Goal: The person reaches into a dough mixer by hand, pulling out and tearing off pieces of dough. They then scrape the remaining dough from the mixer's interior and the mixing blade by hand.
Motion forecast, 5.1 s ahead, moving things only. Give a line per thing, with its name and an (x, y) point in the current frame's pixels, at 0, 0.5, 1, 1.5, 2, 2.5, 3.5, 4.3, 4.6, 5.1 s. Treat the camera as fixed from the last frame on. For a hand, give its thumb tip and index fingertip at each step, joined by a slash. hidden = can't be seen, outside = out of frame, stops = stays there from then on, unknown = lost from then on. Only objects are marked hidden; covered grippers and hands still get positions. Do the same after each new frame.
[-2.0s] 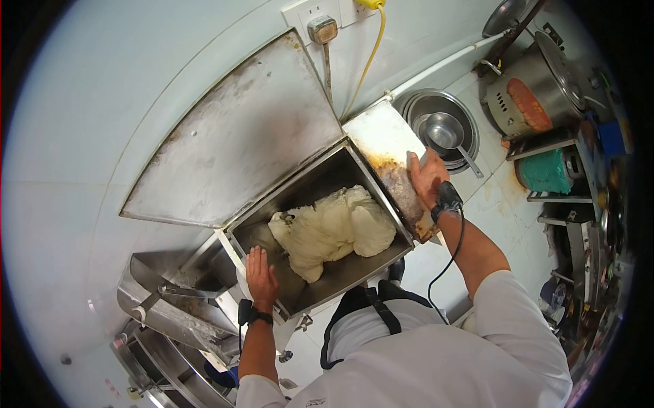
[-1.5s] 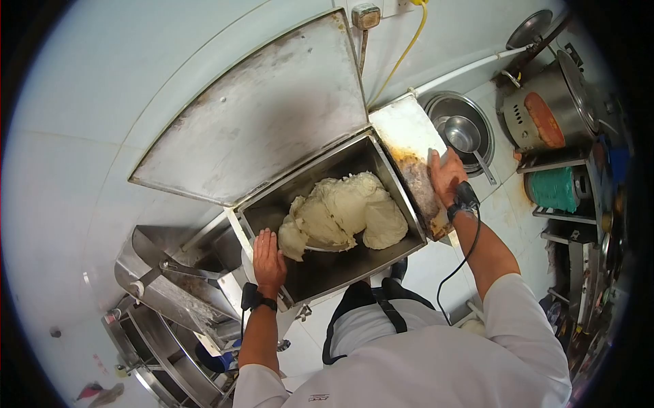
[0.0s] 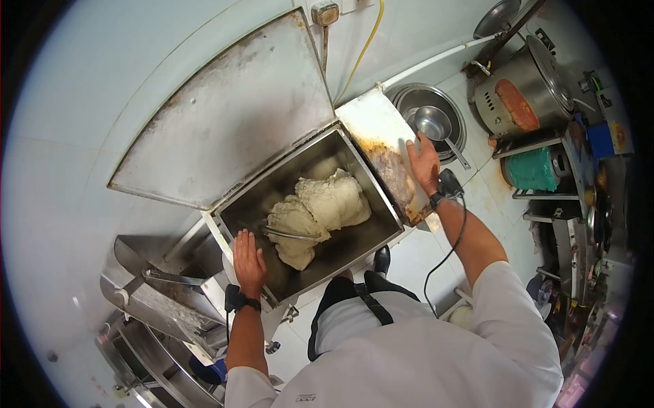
small mixer switch lever: (423, 226) (446, 212) (443, 212) (440, 214) (436, 217) (433, 222) hidden hidden hidden hidden
left hand: (258, 249)/(250, 233) (258, 250)/(249, 234) (257, 250)/(248, 234) (257, 250)/(249, 234) (258, 251)/(248, 234) (255, 250)/(245, 233) (262, 244)/(253, 228) (265, 223)/(254, 211) (275, 213)/(264, 203) (280, 224)/(273, 220)
right hand: (409, 142)/(421, 132) (456, 208)/(459, 201) (437, 217)/(445, 212) (441, 216)/(443, 218) (436, 214)/(442, 217) (427, 217)/(432, 226) (401, 138)/(415, 142) stops

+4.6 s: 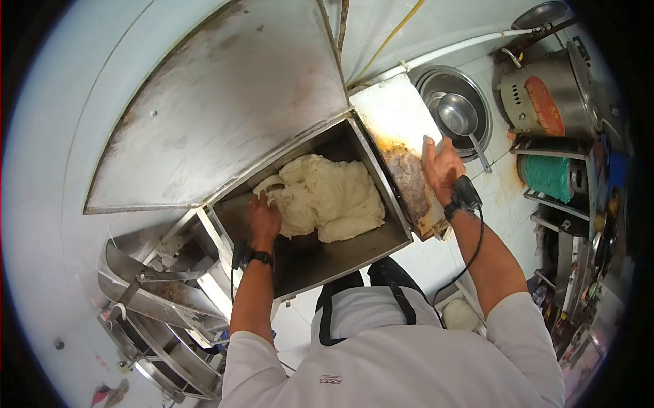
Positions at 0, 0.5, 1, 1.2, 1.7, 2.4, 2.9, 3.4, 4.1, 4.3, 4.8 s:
large lump of pale dough: (322, 197) (325, 200) (321, 202) (321, 201) (320, 191) (329, 196) (322, 213) (325, 197) (325, 196) (318, 199) (306, 193)
left hand: (274, 204)/(263, 191) (280, 210)/(273, 203) (289, 216)/(276, 213) (290, 205)/(273, 203) (305, 176)/(274, 169) (322, 178)/(309, 165) (368, 179)/(354, 164) (345, 203)/(342, 190) (312, 185)/(302, 160) (322, 187)/(313, 166) (375, 186)/(364, 162)

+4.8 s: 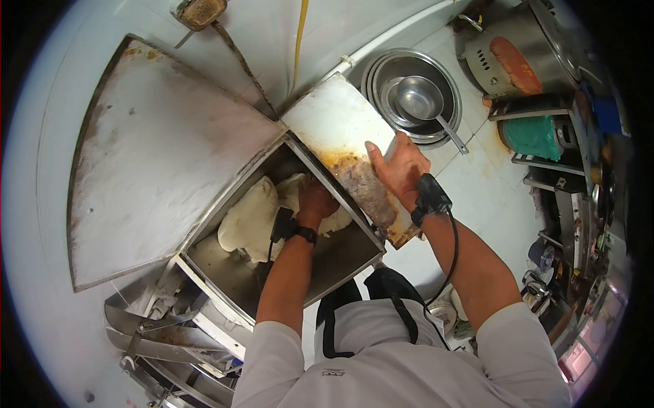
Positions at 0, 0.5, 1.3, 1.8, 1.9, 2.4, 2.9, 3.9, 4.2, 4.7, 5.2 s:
large lump of pale dough: (276, 216) (276, 219) (298, 221) (294, 218) (295, 218) (292, 219) (275, 224) (293, 224) (290, 219) (293, 228) (286, 216)
left hand: (341, 198)/(326, 174) (328, 202)/(322, 185) (298, 216)/(279, 198) (293, 188)/(274, 190) (290, 188)/(273, 182) (289, 197)/(274, 182) (333, 192)/(314, 177) (271, 207)/(263, 192) (241, 225)/(253, 223) (274, 250)/(255, 250) (272, 194)/(235, 203)

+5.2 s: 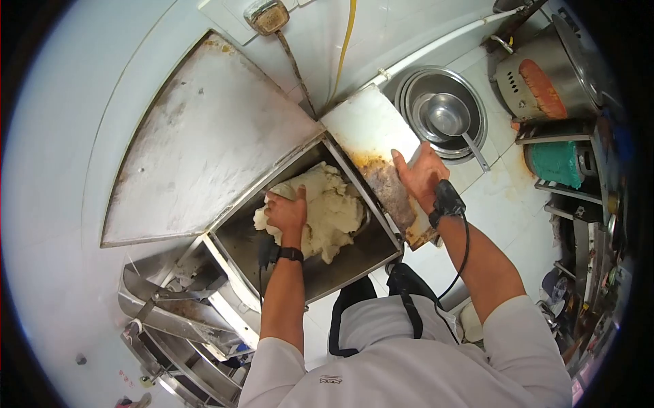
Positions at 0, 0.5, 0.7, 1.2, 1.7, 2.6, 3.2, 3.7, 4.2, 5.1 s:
large lump of pale dough: (315, 210) (320, 217) (318, 213) (315, 210) (310, 209) (320, 218) (312, 223) (315, 217) (294, 212) (306, 211)
left hand: (304, 188)/(268, 192) (301, 201)/(280, 194) (314, 189)/(297, 184) (362, 193)/(356, 171) (364, 242)/(350, 222) (315, 194)/(298, 183) (355, 181)/(353, 178) (339, 175)/(337, 172) (362, 189)/(359, 176) (315, 223)/(313, 215)

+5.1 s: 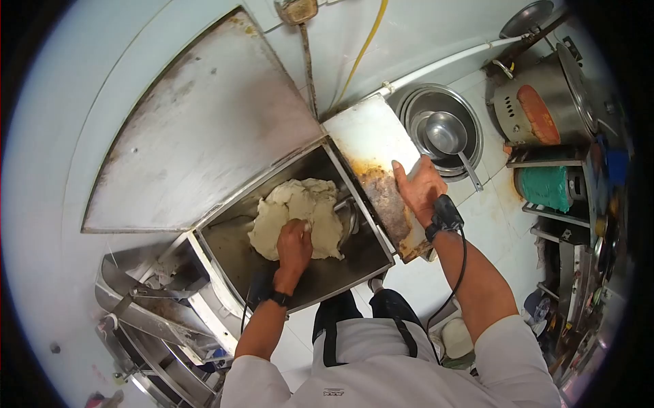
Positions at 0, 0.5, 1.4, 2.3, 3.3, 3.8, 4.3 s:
large lump of pale dough: (298, 217) (309, 229) (305, 219) (298, 222) (313, 233) (292, 213) (294, 215)
left hand: (307, 231)/(305, 222) (292, 258)/(289, 250) (286, 205)/(271, 190) (272, 247)/(257, 237) (308, 206)/(293, 199) (262, 202)/(253, 207) (273, 207)/(250, 201)

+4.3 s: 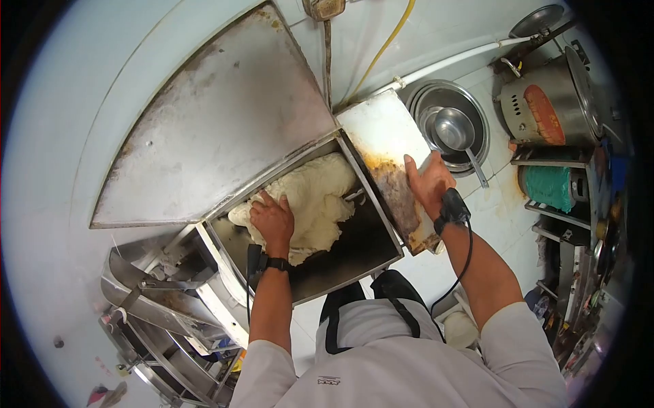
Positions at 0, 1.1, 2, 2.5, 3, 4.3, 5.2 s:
large lump of pale dough: (305, 206) (314, 207) (310, 224) (314, 218) (300, 213) (319, 218) (305, 216)
left hand: (284, 198)/(260, 191) (312, 191)/(297, 179) (347, 226)/(349, 219) (285, 207)/(282, 189) (285, 213)/(273, 196) (323, 251)/(307, 232) (273, 226)/(258, 215)

